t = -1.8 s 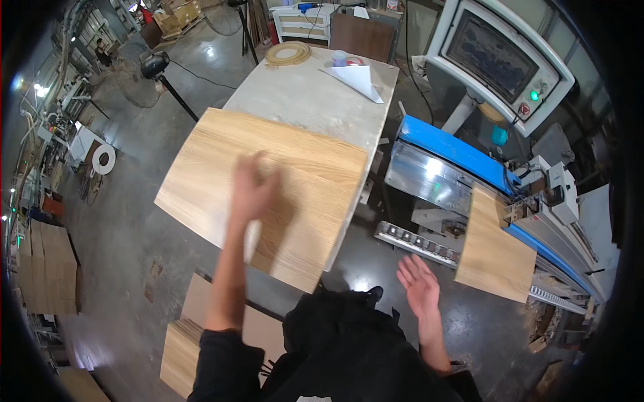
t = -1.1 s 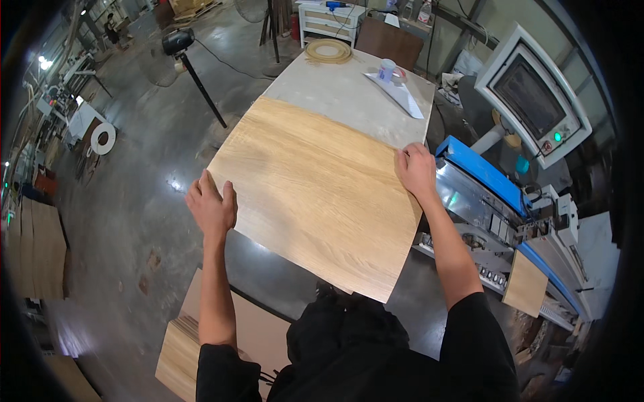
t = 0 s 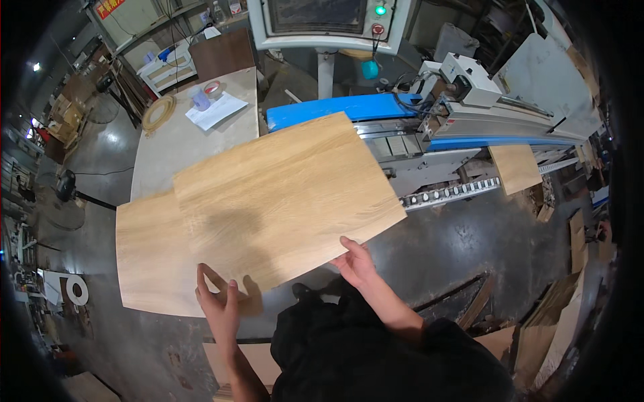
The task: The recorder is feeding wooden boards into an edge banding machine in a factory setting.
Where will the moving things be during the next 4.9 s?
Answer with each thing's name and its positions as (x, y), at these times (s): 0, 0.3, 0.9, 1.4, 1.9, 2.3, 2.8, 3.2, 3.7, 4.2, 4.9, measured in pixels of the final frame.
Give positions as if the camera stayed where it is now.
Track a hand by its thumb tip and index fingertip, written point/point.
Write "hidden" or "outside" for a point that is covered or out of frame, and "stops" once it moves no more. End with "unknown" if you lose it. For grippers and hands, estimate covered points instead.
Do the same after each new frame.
light wooden board: (287, 201) (357, 181) (379, 171) (362, 168) (385, 164) (404, 172) (435, 183) (530, 146) stops
light wooden board: (153, 256) (153, 256) (153, 256) (153, 256) (153, 256) (153, 256) (182, 261) (189, 319) (216, 288) (286, 229) (369, 187)
left hand: (228, 286)/(199, 270) (261, 280)/(229, 261) (304, 231)/(280, 210) (307, 209)/(285, 190) (324, 201)/(304, 182) (376, 193)/(358, 171) (187, 246)/(172, 236) (123, 270)/(117, 276) (142, 261)/(130, 274) (183, 252)/(176, 262) (278, 198)/(264, 210)
right hand: (344, 241)/(340, 226) (382, 232)/(378, 214) (406, 215)/(404, 206) (401, 219)/(392, 220) (419, 215)/(409, 216) (453, 205)/(443, 205) (442, 221)/(437, 219) (420, 235)/(415, 235) (309, 249)/(295, 246) (370, 248)/(357, 240) (439, 190)/(424, 187)

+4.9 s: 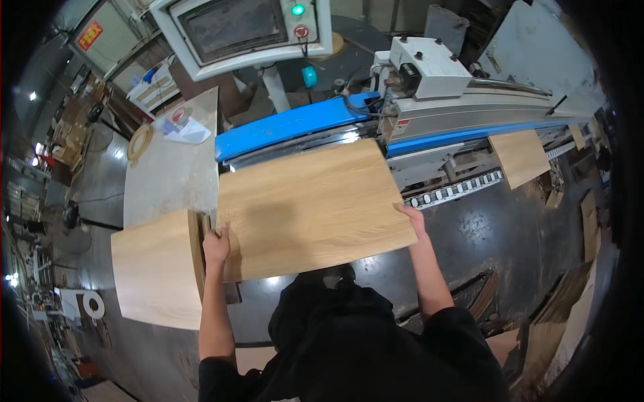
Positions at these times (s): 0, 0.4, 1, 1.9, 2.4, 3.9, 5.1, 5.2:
light wooden board: (312, 209) (296, 190) (298, 171) (368, 189) (527, 144) stops
light wooden board: (154, 271) (154, 271) (154, 271) (154, 271) (163, 279) (282, 201) (327, 189) (335, 188)
left hand: (227, 223)/(220, 234) (232, 222)/(224, 225) (251, 220)/(231, 207) (336, 209)/(310, 184) (140, 304)/(130, 299) (243, 239)/(233, 232) (299, 218)/(286, 205) (310, 215)/(298, 203)
right hand: (399, 207)/(384, 203) (410, 222)/(384, 212) (394, 226)/(385, 217) (470, 197)/(458, 193) (262, 278)/(261, 272) (388, 204)/(396, 210) (388, 236)/(383, 235) (397, 231)/(393, 231)

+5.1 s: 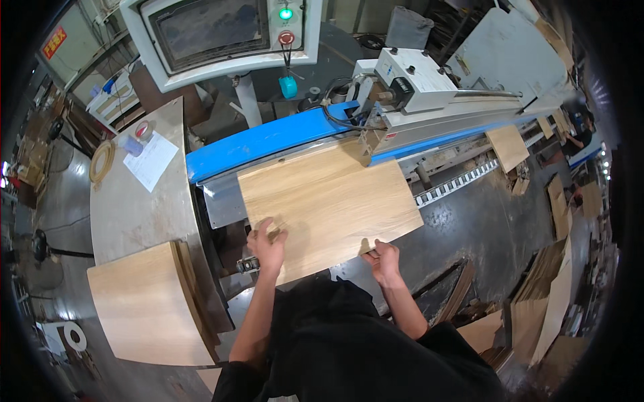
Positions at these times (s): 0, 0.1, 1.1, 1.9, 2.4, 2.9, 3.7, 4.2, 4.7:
light wooden board: (330, 208) (336, 205) (521, 157) stops
light wooden board: (144, 307) (144, 307) (137, 307) (253, 255) (287, 226) (278, 224) (296, 211) (348, 206) (239, 318)
left hand: (286, 234)/(270, 222) (297, 230)/(282, 218) (111, 320)/(103, 322) (202, 281)/(176, 274) (215, 252)/(200, 251) (214, 251)/(197, 250) (242, 229)/(227, 212) (293, 210)/(282, 194) (138, 291)/(123, 288)
right hand: (377, 242)/(372, 242) (385, 237)/(380, 237) (208, 325)/(210, 317) (373, 243)/(367, 249) (375, 214)/(367, 217) (387, 241)/(369, 235) (385, 232)/(373, 223) (426, 212)/(416, 203) (303, 284)/(284, 276)

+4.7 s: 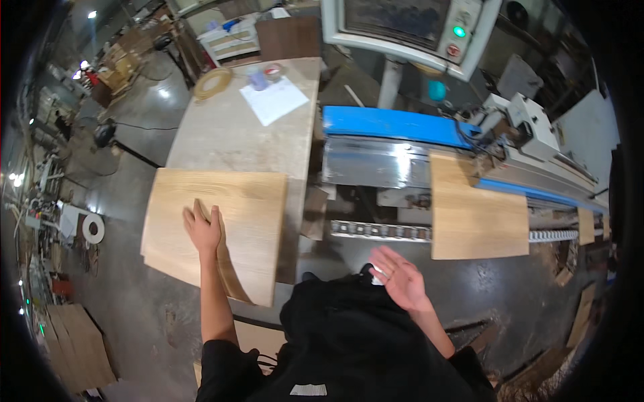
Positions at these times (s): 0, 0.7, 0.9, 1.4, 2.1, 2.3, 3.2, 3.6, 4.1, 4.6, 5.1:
light wooden board: (214, 229) (235, 224) (293, 220) (388, 209) (399, 205) (406, 205) (426, 202) (445, 207) (584, 225) stops
light wooden board: hidden (196, 223) (196, 223) (196, 223) (196, 223) (196, 223) (196, 223) (196, 223) (209, 228) (232, 224) (326, 224)
left hand: (215, 209)/(198, 200) (190, 223)/(172, 214) (226, 216)/(211, 206) (327, 198)/(308, 189) (333, 199)/(320, 190) (338, 201)/(324, 188) (365, 194)/(357, 175) (396, 196)/(382, 173) (171, 228)/(154, 229) (165, 232)/(150, 229) (214, 231)/(211, 236)
right hand: (404, 262)/(385, 250) (319, 269)/(317, 260) (374, 262)/(373, 253) (449, 238)/(444, 238) (462, 225)/(473, 223) (478, 220)/(492, 210) (449, 252)/(442, 251) (478, 254)/(469, 253) (299, 278)/(300, 277) (276, 288)/(285, 278) (390, 284)/(388, 269)

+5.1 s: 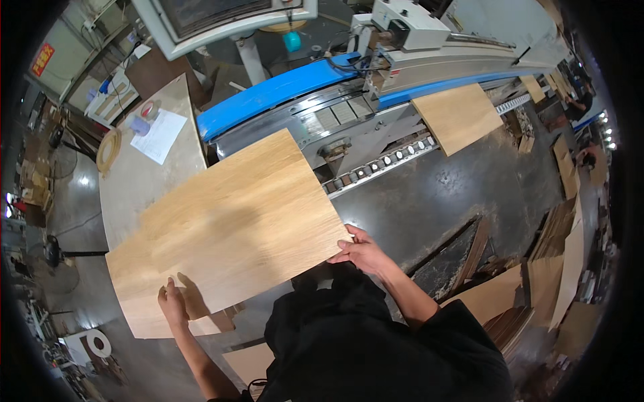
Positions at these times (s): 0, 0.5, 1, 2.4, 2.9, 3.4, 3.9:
light wooden board: (247, 221) (310, 181) (335, 160) (334, 156) (366, 146) (520, 87) (520, 87)
light wooden board: (134, 291) (134, 291) (134, 291) (134, 291) (134, 291) (172, 283) (175, 279)
left hand: (167, 282)/(169, 287) (199, 248)/(204, 257) (231, 226)/(232, 233) (275, 198)/(263, 194) (302, 186)/(286, 177) (146, 312)/(135, 316) (134, 297)/(121, 306)
right hand: (338, 244)/(330, 230) (373, 204)/(366, 198) (386, 188)/(380, 189) (409, 172)/(402, 172) (437, 164)/(428, 166) (294, 262)/(292, 256) (263, 303)/(264, 293)

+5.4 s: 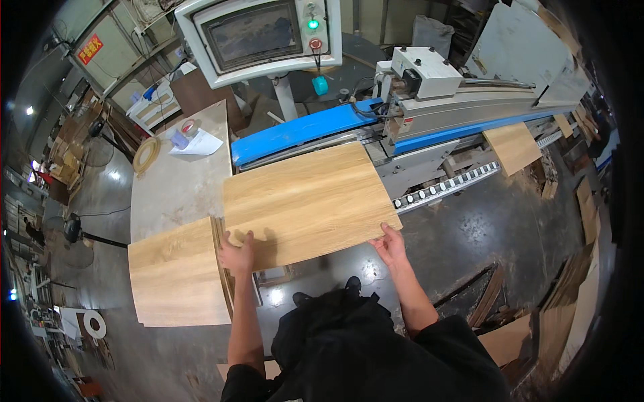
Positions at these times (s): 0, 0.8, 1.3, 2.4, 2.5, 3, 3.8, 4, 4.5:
light wooden board: (307, 206) (322, 195) (340, 185) (293, 188) stops
light wooden board: (176, 274) (176, 274) (176, 274) (181, 281) (181, 284) (192, 273) (259, 240) (284, 233) (326, 204)
left hand: (251, 236)/(227, 235) (258, 224)/(240, 218) (269, 208)/(256, 201) (154, 298)/(139, 298) (148, 302)/(134, 301) (160, 294)/(136, 286) (212, 273)/(187, 265) (224, 254)/(208, 250) (260, 226)/(248, 229)
right hand: (384, 225)/(380, 215) (384, 220)/(384, 218) (401, 209)/(406, 208) (309, 274)/(307, 268) (297, 276)/(295, 268) (269, 296)/(266, 289) (349, 262)/(344, 253) (378, 251)/(372, 242) (408, 215)/(402, 207)

